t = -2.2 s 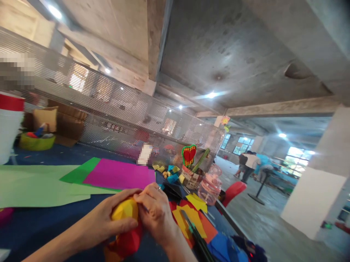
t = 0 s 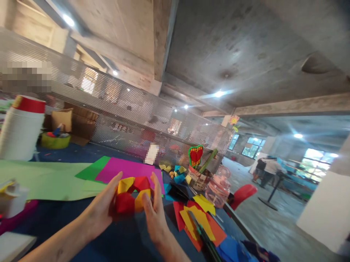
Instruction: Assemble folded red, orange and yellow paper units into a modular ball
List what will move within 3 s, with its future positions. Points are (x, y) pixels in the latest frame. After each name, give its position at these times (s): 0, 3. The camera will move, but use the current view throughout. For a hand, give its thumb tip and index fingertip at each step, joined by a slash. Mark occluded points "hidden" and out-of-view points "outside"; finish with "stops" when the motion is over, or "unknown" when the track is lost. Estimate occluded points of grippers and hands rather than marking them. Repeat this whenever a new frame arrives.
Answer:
red, orange and yellow modular paper ball: (132, 196) (139, 201)
left hand: (130, 176)/(137, 182) (137, 185)/(142, 192)
right hand: (145, 193)/(150, 177) (159, 185)/(152, 177)

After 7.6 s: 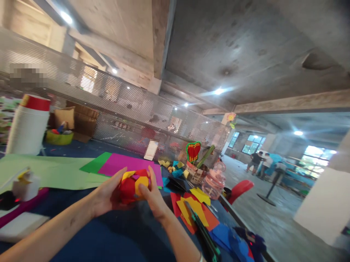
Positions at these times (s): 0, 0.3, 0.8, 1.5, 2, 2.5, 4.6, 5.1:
red, orange and yellow modular paper ball: (134, 186) (142, 176) (139, 173) (136, 174) (134, 175) (132, 174) (138, 184) (139, 181)
left hand: (132, 168)/(138, 180) (138, 182)/(138, 168) (133, 172)/(136, 172) (130, 166)/(137, 175) (127, 166)/(135, 176) (125, 166)/(134, 176) (135, 173)/(136, 175) (133, 171)/(136, 177)
right hand: (137, 188)/(146, 168) (146, 180)/(147, 168) (147, 178)/(148, 169) (155, 173)/(147, 171) (150, 178)/(150, 176) (159, 176)/(155, 175) unknown

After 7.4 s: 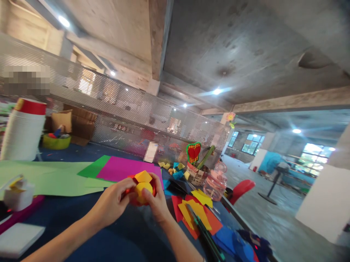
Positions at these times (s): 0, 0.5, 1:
red, orange and yellow modular paper ball: (141, 188) (136, 193) (135, 197)
left hand: (134, 192)/(138, 192) (132, 176)/(131, 169) (136, 182)/(134, 179)
right hand: (143, 190)/(148, 175) (154, 182)/(143, 175) unknown

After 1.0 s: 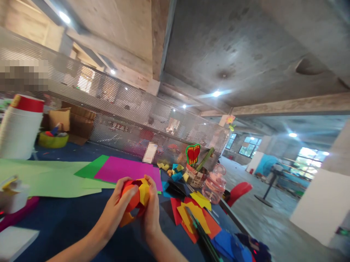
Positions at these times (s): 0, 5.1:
red, orange and yellow modular paper ball: (134, 199) (119, 189)

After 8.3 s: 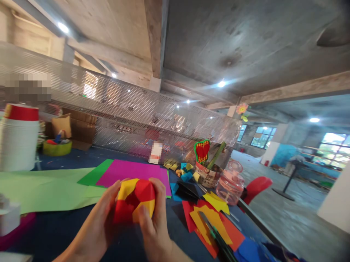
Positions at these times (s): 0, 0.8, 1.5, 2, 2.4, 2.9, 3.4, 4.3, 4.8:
red, orange and yellow modular paper ball: (135, 202) (135, 201) (134, 208) (132, 197) (137, 202) (132, 201) (136, 197) (131, 211) (133, 199)
left hand: (121, 184)/(132, 183) (134, 200)/(130, 177) (124, 197)/(131, 187) (121, 179)/(125, 174) (123, 181)/(125, 178) (130, 183)/(131, 177) (123, 183)/(126, 174) (134, 190)/(133, 182) (125, 186)/(132, 183)
right hand: (141, 205)/(150, 180) (153, 192)/(149, 176) (146, 202)/(149, 187) (152, 193)/(154, 178) (135, 201)/(150, 181) (152, 190)/(151, 180) unknown

